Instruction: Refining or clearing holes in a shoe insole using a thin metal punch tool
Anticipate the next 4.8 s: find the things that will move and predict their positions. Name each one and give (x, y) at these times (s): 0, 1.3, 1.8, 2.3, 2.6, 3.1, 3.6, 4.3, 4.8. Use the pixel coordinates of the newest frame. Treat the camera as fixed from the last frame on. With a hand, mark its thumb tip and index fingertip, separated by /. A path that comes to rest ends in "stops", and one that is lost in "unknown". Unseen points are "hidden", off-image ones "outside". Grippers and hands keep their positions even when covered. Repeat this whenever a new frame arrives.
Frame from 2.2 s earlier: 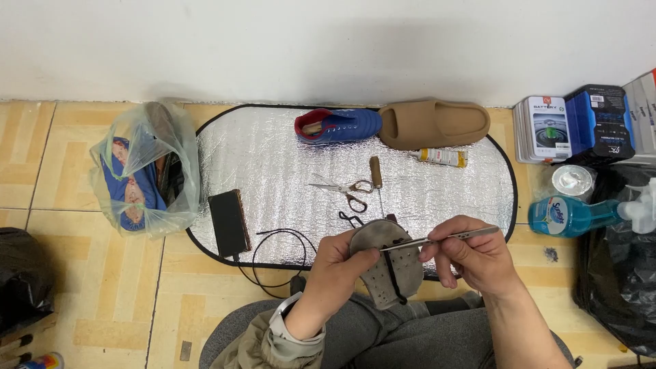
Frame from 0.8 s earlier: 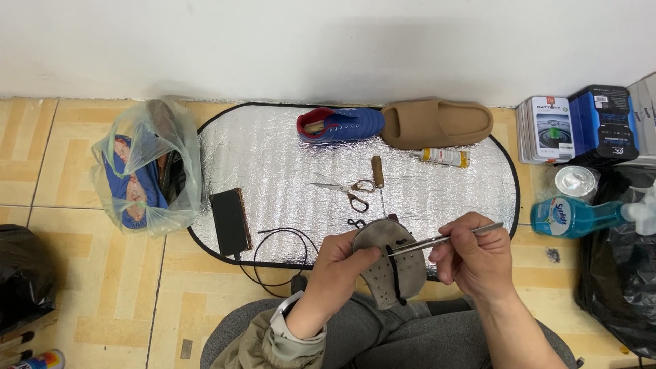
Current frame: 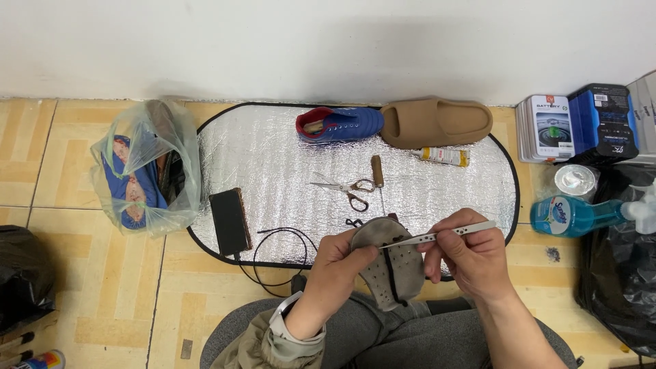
right hand: (446, 235)/(438, 229) (453, 240)/(441, 236) (451, 233)/(440, 229) (448, 240)/(438, 238) (455, 228)/(436, 233) (450, 237)/(435, 232) (455, 233)/(441, 235) (450, 231)/(441, 231) (463, 233)/(443, 242)

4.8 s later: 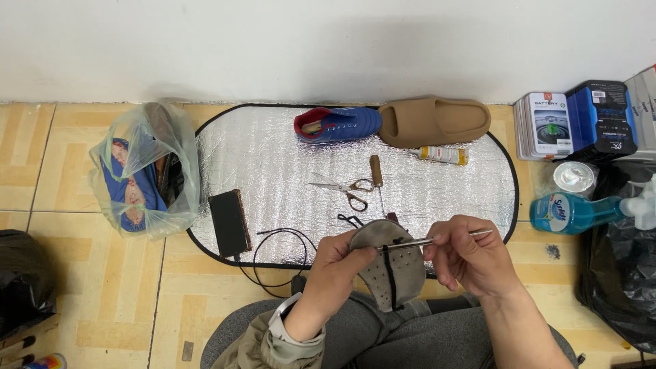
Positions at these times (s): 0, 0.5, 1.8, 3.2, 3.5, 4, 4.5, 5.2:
left hand: (370, 254)/(380, 258) (370, 254)/(380, 258) (389, 260)/(393, 234) (391, 271)/(394, 246) (391, 272)/(394, 239) (390, 259)/(400, 236) (390, 263)/(393, 236) (389, 264)/(395, 231)
right hand: (461, 232)/(442, 241) (455, 237)/(438, 234) (450, 231)/(435, 227) (458, 226)/(444, 229) (458, 228)/(443, 225) (450, 228)/(444, 230) (444, 245)/(437, 241) (449, 239)/(433, 234)

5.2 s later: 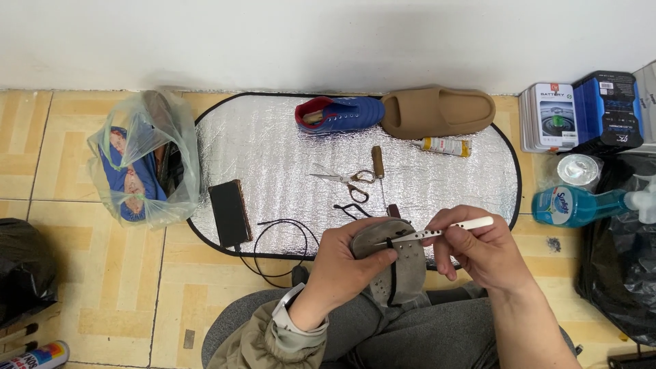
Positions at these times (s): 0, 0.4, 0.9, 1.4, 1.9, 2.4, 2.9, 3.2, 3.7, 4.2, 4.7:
left hand: (390, 257)/(396, 224) (393, 266)/(398, 236) (394, 268)/(400, 234) (396, 254)/(401, 234) (397, 262)/(398, 241) (396, 269)/(399, 242) (396, 266)/(394, 238) (393, 263)/(396, 228) (393, 266)/(394, 240) (394, 270)/(399, 237) (394, 255)/(397, 240)
right hand: (451, 232)/(435, 227) (458, 241)/(444, 234) (460, 224)/(447, 224) (452, 232)/(444, 227) (449, 234)/(438, 231) (453, 224)/(433, 227) (466, 215)/(445, 226) (460, 217)/(436, 216) (458, 241)/(445, 238) (466, 219)/(449, 223) (463, 224)/(455, 224)

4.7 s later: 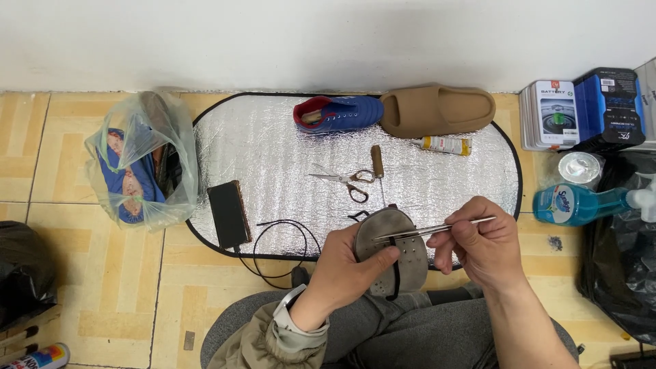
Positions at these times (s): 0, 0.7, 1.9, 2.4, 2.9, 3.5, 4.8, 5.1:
right hand: (463, 225)/(454, 224) (468, 225)/(452, 235) (469, 236)/(451, 230) (462, 227)/(449, 226) (456, 229)/(443, 224) (460, 216)/(439, 216) (468, 230)/(450, 225) (462, 231)/(447, 226)

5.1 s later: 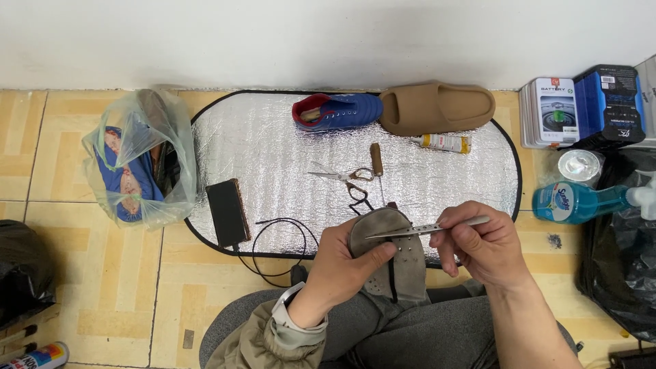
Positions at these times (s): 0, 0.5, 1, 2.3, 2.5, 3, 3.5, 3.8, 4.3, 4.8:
grey perforated insole with black lace: (390, 255) (390, 260) (390, 262) (387, 241) (386, 240) (388, 242) (386, 244) (386, 241) (384, 241) (382, 238)
left hand: (392, 251)/(393, 232) (393, 255)/(394, 232) (391, 257)/(396, 216) (368, 240)/(393, 215) (365, 236)/(387, 218) (367, 237)/(390, 221) (360, 233)/(372, 246) (364, 233)/(379, 246) (361, 232)/(378, 241) (353, 227)/(360, 245)
right hand: (461, 229)/(447, 224) (461, 223)/(442, 220) (462, 216)/(438, 214) (467, 209)/(451, 209) (461, 214)/(448, 212) (469, 210)/(449, 212) (465, 229)/(450, 222) (471, 213)/(449, 208) (478, 213)/(461, 215) (478, 223)/(459, 220)

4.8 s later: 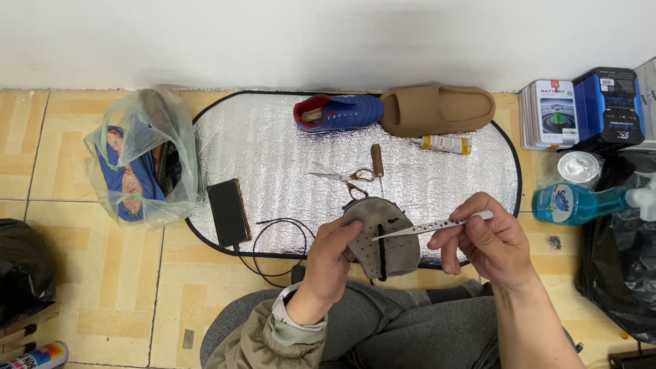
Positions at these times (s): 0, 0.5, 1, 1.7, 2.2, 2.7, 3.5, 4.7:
left hand: (353, 227)/(361, 245) (358, 229)/(369, 244) (367, 234)/(382, 236) (366, 233)/(381, 237) (370, 233)/(387, 228) (368, 233)/(385, 236) (366, 232)/(381, 240) (369, 233)/(385, 234)
right hand: (478, 223)/(459, 220) (469, 206)/(452, 207) (470, 206)/(451, 215) (461, 225)/(448, 220) (469, 212)/(453, 210) (474, 212)/(454, 212) (468, 228)/(452, 221) (473, 206)/(451, 210)

